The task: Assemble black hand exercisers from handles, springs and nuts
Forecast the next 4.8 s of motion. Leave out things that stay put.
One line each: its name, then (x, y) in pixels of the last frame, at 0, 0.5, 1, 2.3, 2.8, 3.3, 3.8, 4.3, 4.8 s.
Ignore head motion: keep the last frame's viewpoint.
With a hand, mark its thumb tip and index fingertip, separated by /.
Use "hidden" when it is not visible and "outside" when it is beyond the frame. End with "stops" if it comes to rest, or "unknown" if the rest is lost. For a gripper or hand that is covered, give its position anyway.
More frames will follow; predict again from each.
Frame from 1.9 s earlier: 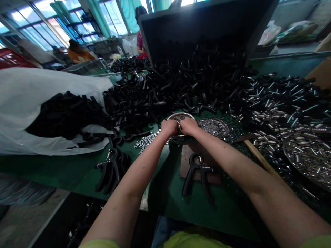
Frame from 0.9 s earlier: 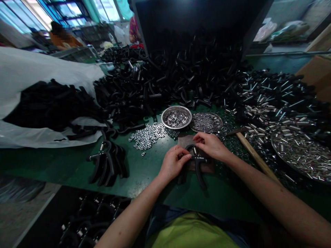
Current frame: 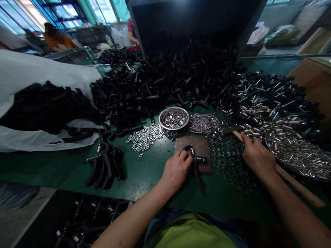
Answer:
assembled black hand exerciser: (192, 163) (192, 163) (195, 157) (191, 162) (197, 159) (199, 159) (199, 158) stops
wooden-handled hammer: (268, 161) (237, 165) (259, 157) (259, 159) (259, 159) (259, 159) (259, 159) (258, 156) (245, 161)
left hand: (188, 163)/(191, 160) (183, 167)/(191, 155) (205, 169)/(204, 160) (171, 154)/(170, 150) (186, 157)/(184, 155) (193, 152)/(192, 153) (200, 157)/(199, 154) (201, 157)/(198, 154) (200, 156)/(194, 151)
right hand: (244, 145)/(243, 135) (216, 154)/(208, 144) (241, 143)/(236, 135) (183, 146)/(179, 146) (207, 144)/(207, 143) (202, 145)/(202, 145) (221, 144)/(220, 142) (249, 147)/(244, 137) (233, 157)/(224, 140)

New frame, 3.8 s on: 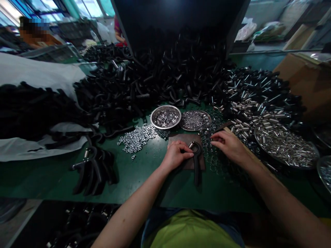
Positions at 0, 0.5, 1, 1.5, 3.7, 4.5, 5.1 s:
assembled black hand exerciser: (192, 156) (194, 156) (194, 155) (192, 156) (88, 161) stops
wooden-handled hammer: (248, 152) (247, 151) (233, 157) (241, 167) (238, 143) (247, 151) (247, 151)
black plastic handle: hidden hidden hidden hidden hidden (172, 95) (135, 139)
left hand: (193, 155)/(192, 152) (194, 155)/(191, 152) (192, 154)/(187, 149) (189, 158)/(183, 150) (78, 169)/(69, 161) (178, 98)/(179, 97) (148, 134)/(147, 134)
right hand: (212, 141)/(211, 139) (238, 142)/(234, 132) (223, 153)/(214, 137) (231, 161)/(223, 142) (236, 148)/(232, 134) (230, 118)/(226, 120) (214, 107)/(213, 104)

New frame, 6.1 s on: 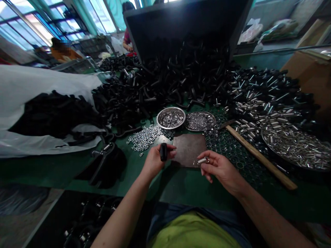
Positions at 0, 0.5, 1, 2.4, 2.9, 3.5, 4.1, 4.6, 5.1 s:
black plastic handle: (163, 152) (176, 173) (181, 168) (182, 173) (195, 171) (196, 164) (182, 154) (180, 158) (176, 162)
steel coil spring: (202, 161) (193, 163) (198, 157) (189, 151) (194, 151) (197, 148) (180, 138) (173, 141) (170, 144)
adjusting screw with black knob: hidden hidden hidden hidden hidden hidden hidden (191, 142) (183, 154)
left hand: (175, 151)/(174, 149) (189, 168)/(189, 165) (194, 165)/(191, 166) (188, 157)/(193, 164) (194, 155)/(200, 167) (200, 154)/(200, 164) (177, 138)/(188, 147) (175, 145)/(178, 148) (175, 150)/(177, 151)
right hand: (199, 165)/(198, 160) (192, 162)/(191, 162) (198, 160)/(197, 156) (214, 157)/(214, 157) (207, 161)/(206, 164) (200, 156)/(196, 157) (217, 104)/(216, 101) (196, 145)/(190, 140) (184, 156)/(181, 149)

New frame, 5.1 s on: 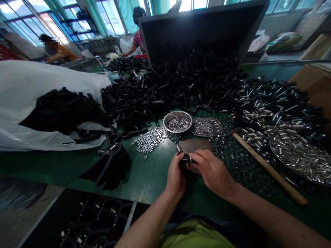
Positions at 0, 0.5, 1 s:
black plastic handle: (185, 167) (185, 163) (188, 158)
steel coil spring: (179, 148) (181, 146) (192, 147)
left hand: (184, 155)/(185, 156) (186, 154)/(182, 153) (197, 164)/(189, 153)
right hand: (194, 162)/(190, 155) (195, 154)/(195, 157) (186, 127)/(186, 129)

